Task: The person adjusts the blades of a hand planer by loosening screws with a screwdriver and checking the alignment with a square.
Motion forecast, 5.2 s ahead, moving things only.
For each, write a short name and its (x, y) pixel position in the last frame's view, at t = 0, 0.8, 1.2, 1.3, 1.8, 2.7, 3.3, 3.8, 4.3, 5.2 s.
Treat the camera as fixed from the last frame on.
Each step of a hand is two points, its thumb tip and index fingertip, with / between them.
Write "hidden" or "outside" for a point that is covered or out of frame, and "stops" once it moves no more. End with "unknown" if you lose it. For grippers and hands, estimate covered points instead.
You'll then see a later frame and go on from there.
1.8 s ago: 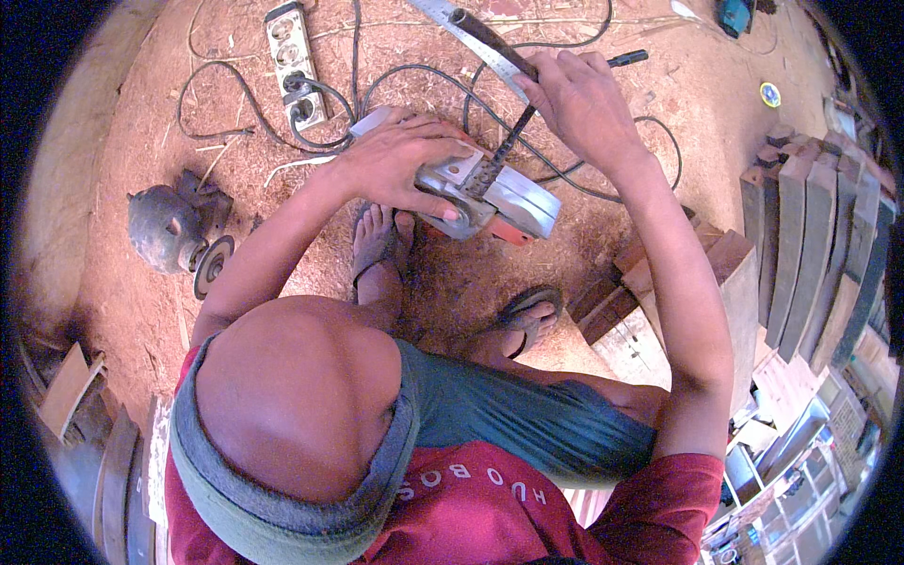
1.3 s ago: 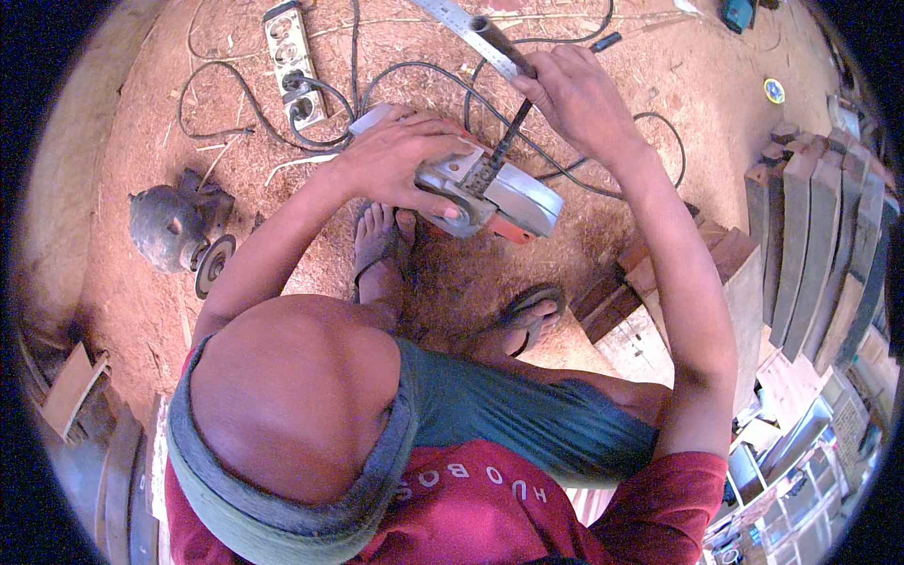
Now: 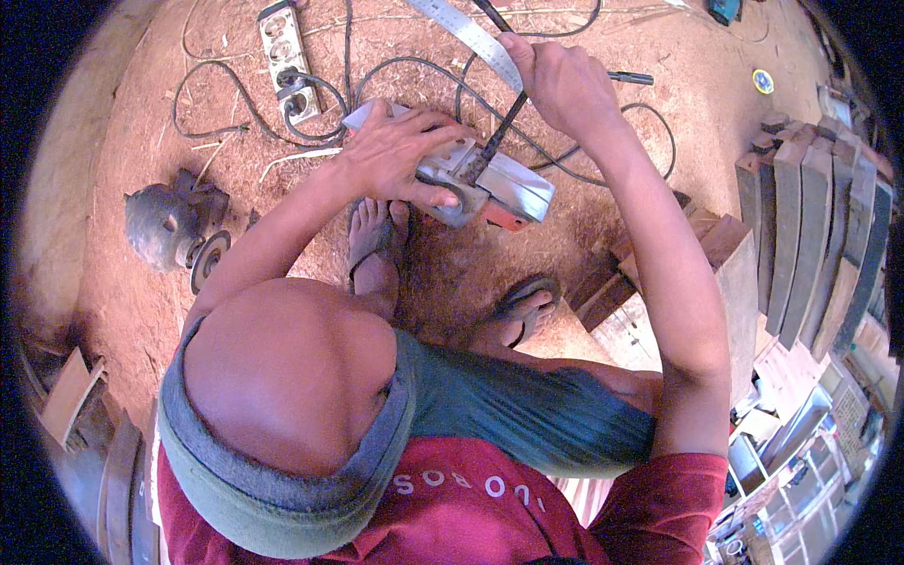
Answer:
black Y-shaped socket wrench: (534, 78) (525, 76) (507, 84) (503, 82) (507, 79) (513, 82) (520, 79) stops
right hand: (508, 48)/(516, 49) (490, 71)/(515, 60) (477, 89)/(497, 70) (476, 88)/(494, 67) (480, 80)/(485, 73) (479, 61)/(490, 64) (489, 77)/(505, 63) (493, 84)/(512, 65) (496, 89)/(511, 71) (489, 56)/(513, 67)

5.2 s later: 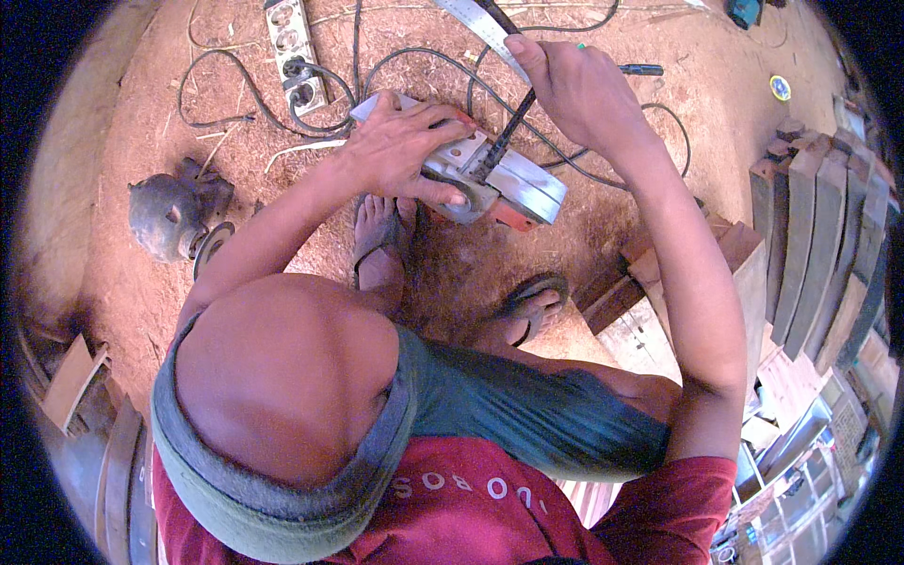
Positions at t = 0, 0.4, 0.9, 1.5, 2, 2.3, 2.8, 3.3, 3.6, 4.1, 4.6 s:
black Y-shaped socket wrench: (542, 78) (546, 70) (540, 65) (542, 69) (571, 73) (566, 87) (651, 70) (643, 107) stops
steel try square with green handle: (484, 27) (484, 27) (484, 27) (484, 27) (484, 27) (484, 27) (484, 27) (484, 27) (487, 46) (491, 59) (483, 68)
left hand: (453, 204)/(469, 125) (456, 201)/(470, 128) (456, 204)/(469, 129) (450, 206)/(467, 129) (442, 206)/(464, 127) (456, 201)/(473, 128) (449, 226)/(474, 193) (444, 219)/(462, 203) (460, 218)/(446, 190) (454, 220)/(453, 190) (443, 208)/(438, 180)
right hand: (506, 49)/(531, 62) (518, 54)/(534, 55) (523, 65)/(542, 53) (523, 77)/(539, 63) (515, 56)/(546, 81) (536, 60)/(543, 65) (624, 31)/(633, 55) (565, 67)/(593, 45) (552, 79)/(581, 51) (539, 92)/(564, 87) (549, 89)/(563, 82)

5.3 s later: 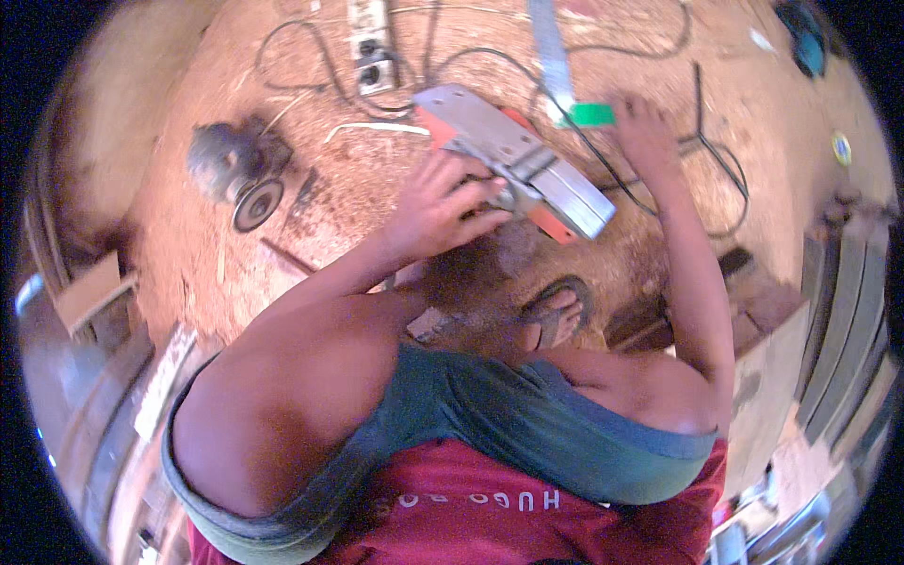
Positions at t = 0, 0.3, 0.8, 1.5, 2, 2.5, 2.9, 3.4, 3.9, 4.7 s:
steel try square with green handle: (554, 71) (559, 55) (576, 119) (550, 132) stops
left hand: (496, 214)/(493, 183) (502, 217)/(500, 191) (501, 221)/(500, 193) (500, 222)/(500, 192) (499, 221)/(499, 191) (499, 221)/(499, 191) (502, 221)/(501, 192) (493, 223)/(510, 198) (485, 222)/(510, 200) (498, 222)/(506, 193)
right hand: (610, 124)/(618, 96) (632, 80)/(639, 72) (703, 137)/(696, 143) (680, 143)/(669, 151) (679, 145)/(669, 150) (676, 146)/(667, 150) (673, 145)/(666, 149) (671, 144)/(664, 152) (673, 145)/(667, 150) (681, 148)/(671, 153)

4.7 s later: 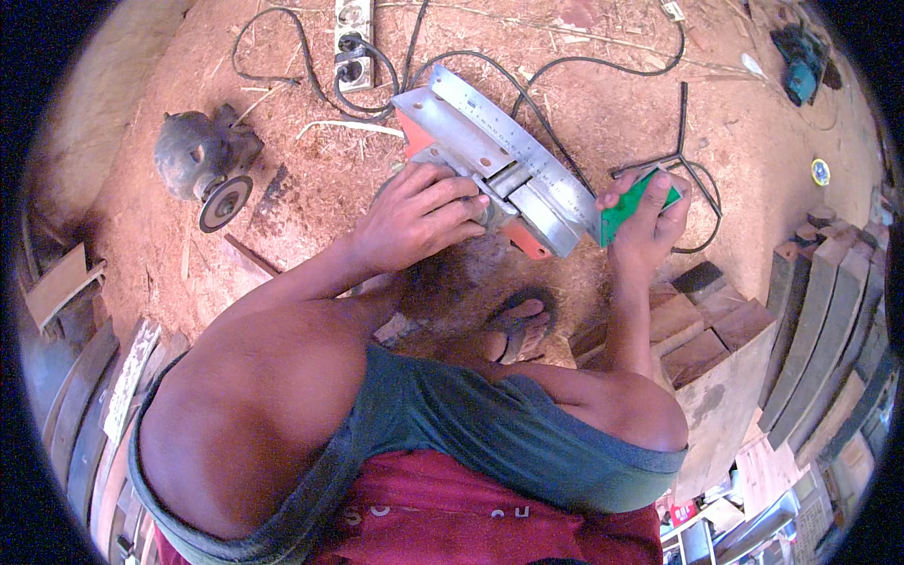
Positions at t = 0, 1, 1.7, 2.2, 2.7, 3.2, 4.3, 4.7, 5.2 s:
steel try square with green handle: (531, 148) (503, 169) stops
right hand: (662, 172)/(651, 175) (650, 189)/(637, 195) (649, 188)/(637, 194) (652, 185)/(637, 187) (648, 183)/(636, 185) (647, 185)/(637, 191) (647, 182)/(637, 188) (642, 184)/(634, 194) (643, 179)/(632, 185)

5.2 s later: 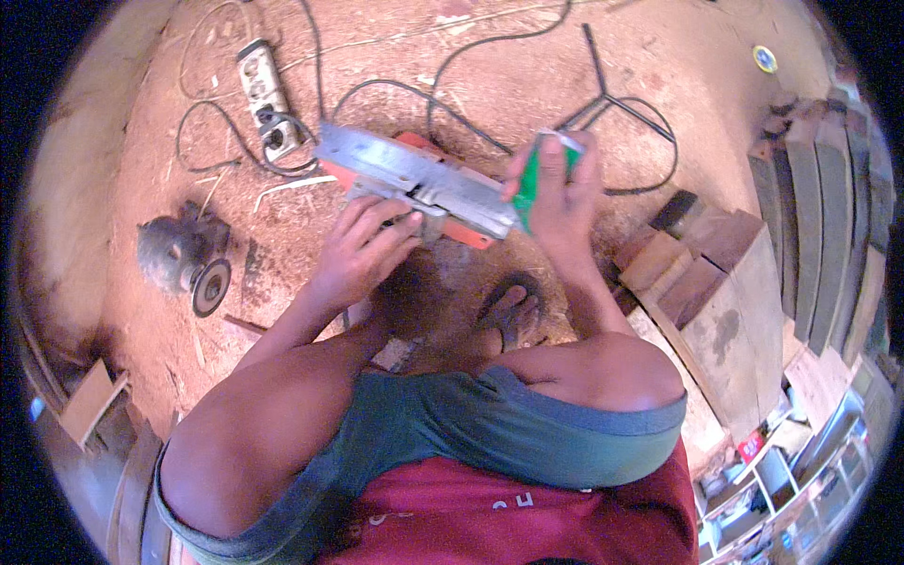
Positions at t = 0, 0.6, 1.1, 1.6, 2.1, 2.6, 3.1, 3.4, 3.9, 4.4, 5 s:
black Y-shaped socket wrench: (605, 96) (605, 96) (605, 96) (605, 96) (605, 96) (605, 96) (605, 96) (605, 96) (616, 96) (655, 84) (450, 67)
steel try square with green handle: (431, 175) (398, 152) (395, 153) (398, 154) (402, 153) (394, 158) (392, 161) (462, 105) (453, 57) stops
left hand: (409, 246)/(417, 220) (419, 245)/(419, 219) (417, 245)/(419, 219) (416, 245)/(419, 218) (407, 248)/(423, 223) (404, 248)/(424, 223) (403, 251)/(425, 225) (407, 247)/(425, 222) (400, 258)/(427, 232) (402, 262)/(431, 239) (408, 268)/(433, 250)
right hand: (551, 135)/(547, 145) (564, 111)/(558, 121) (561, 114)/(556, 125) (560, 114)/(556, 125) (559, 115)/(556, 121) (558, 114)/(555, 121) (562, 114)/(560, 121) (602, 96)/(586, 95) (607, 77)/(624, 79) (641, 75)/(662, 78) (457, 57)/(484, 53)

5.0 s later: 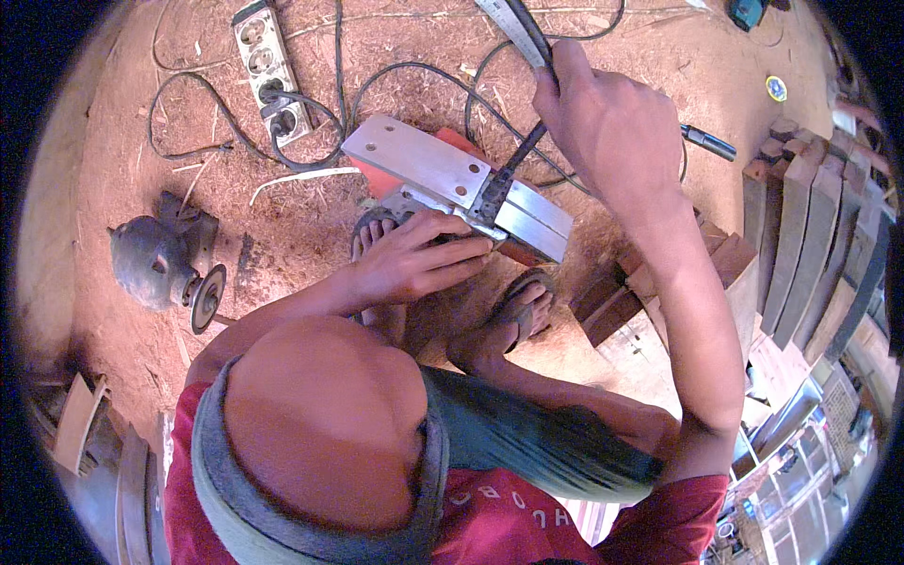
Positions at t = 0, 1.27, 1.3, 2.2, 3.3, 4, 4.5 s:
black Y-shaped socket wrench: (562, 102) (641, 242) (653, 250) (556, 64) (648, 88) (651, 106) (648, 57)
left hand: (445, 277)/(474, 261) outside outside outside outside outside outside
right hand: (544, 73)/(575, 77) (610, 177)/(627, 171) (610, 180)/(626, 175) (605, 175)/(607, 151) (620, 107)/(621, 85) (626, 128)/(627, 125) (595, 110)/(631, 134)

